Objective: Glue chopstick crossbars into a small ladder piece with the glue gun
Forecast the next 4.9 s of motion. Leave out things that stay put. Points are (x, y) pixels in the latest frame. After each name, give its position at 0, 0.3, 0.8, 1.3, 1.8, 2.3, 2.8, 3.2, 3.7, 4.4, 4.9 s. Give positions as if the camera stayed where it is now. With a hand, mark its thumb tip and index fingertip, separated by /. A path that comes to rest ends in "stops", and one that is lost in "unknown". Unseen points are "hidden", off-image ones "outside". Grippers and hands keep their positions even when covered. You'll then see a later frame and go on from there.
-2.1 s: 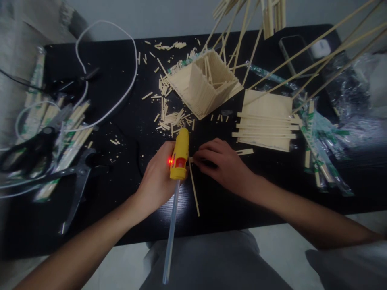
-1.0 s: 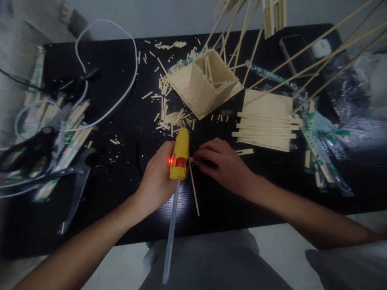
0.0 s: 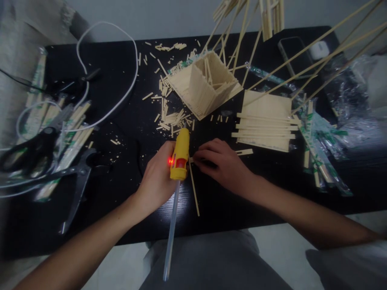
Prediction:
yellow hot glue gun: (180, 155) (181, 155) (180, 155) (180, 155) (180, 155) (180, 154) (170, 150) (164, 150) (156, 146) (157, 147) (165, 163)
narrow chopstick ladder piece: (239, 152) (240, 153) (240, 153) (239, 153) (240, 153) (240, 152) (207, 158) (210, 158) (206, 153) (213, 168) (214, 169)
left hand: (186, 165)/(184, 152) (185, 165)/(184, 153) (185, 165)/(184, 153) (185, 164)/(184, 152) (185, 164)/(183, 152) (186, 164)/(184, 153) (184, 163)/(178, 150) (179, 151)/(174, 155) (174, 145)/(169, 150) (169, 151)/(158, 156) (179, 164)/(166, 167)
right hand: (194, 160)/(191, 160) (194, 160)/(192, 159) (194, 160)/(192, 159) (194, 160)/(192, 159) (194, 160)/(192, 159) (194, 160)/(192, 159) (196, 165)/(195, 158) (205, 161)/(206, 160) (208, 154)/(207, 157) (201, 159)/(210, 155) (198, 166)/(207, 159)

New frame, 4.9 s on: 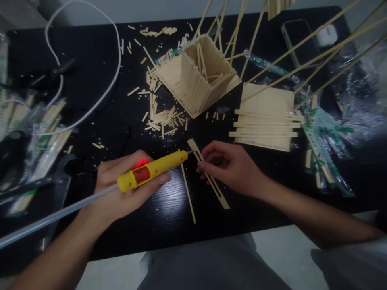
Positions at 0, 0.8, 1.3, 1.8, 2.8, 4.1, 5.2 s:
yellow hot glue gun: (153, 170) (155, 170) (153, 169) (149, 166) (152, 167) (150, 167) (156, 177)
left hand: (169, 172)/(155, 174) (171, 171)/(153, 176) (169, 171)/(151, 176) (166, 167)/(146, 176) (165, 170)/(149, 174) (164, 170)/(152, 172) (170, 179)/(155, 180)

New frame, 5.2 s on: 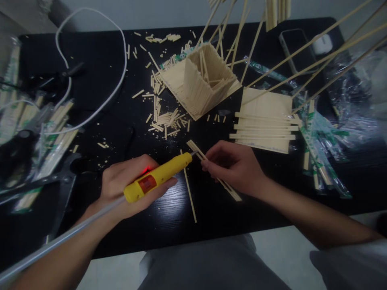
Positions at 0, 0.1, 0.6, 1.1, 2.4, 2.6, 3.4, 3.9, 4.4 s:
yellow hot glue gun: (159, 176) (159, 176) (158, 176) (153, 171) (160, 173) (161, 174) (153, 167) (152, 164) (128, 156)
left hand: (173, 178)/(158, 179) (174, 178)/(158, 179) (173, 177)/(155, 181) (167, 171)/(153, 177) (173, 176)/(162, 176) (173, 176)/(162, 176) (168, 169)/(158, 171) (166, 165)/(153, 170) (160, 155)/(147, 160)
right hand: (195, 167)/(205, 164) (195, 167)/(206, 165) (195, 167)/(205, 165) (195, 167)/(206, 166) (195, 167)/(206, 164) (195, 167)/(205, 164) (196, 171)/(206, 164) (197, 168)/(207, 163) (203, 160)/(211, 158)

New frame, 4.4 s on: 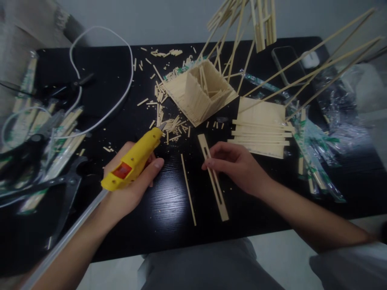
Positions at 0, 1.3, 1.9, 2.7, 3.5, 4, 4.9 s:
yellow hot glue gun: (133, 160) (121, 150) (139, 160) (158, 172) (158, 172) (153, 168) (160, 173)
narrow chopstick ladder piece: (213, 177) (193, 186) (207, 177) (209, 172) stops
left hand: (163, 159)/(150, 163) (159, 159)/(141, 158) (157, 159)/(155, 166) (174, 173)/(155, 184) (174, 171)/(156, 184) (169, 167)/(154, 181) (174, 173)/(156, 183)
right hand: (202, 163)/(210, 162) (202, 177)/(191, 174) (192, 179)/(199, 175) (193, 173)/(201, 172) (193, 172)/(200, 172) stops

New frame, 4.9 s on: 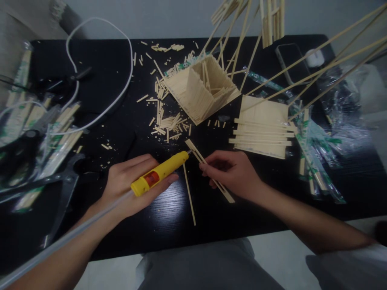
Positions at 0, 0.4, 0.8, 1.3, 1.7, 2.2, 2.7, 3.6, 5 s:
yellow hot glue gun: (160, 172) (156, 169) (161, 174) (154, 166) (156, 171) (159, 174) (157, 172) (154, 169) (150, 166)
left hand: (175, 172)/(156, 182) (172, 169)/(154, 181) (176, 174)/(159, 182) (170, 165)/(150, 180) (173, 170)/(154, 182) (175, 174)/(149, 186) (172, 170)/(150, 185) (169, 169)/(147, 182) (165, 164)/(145, 180)

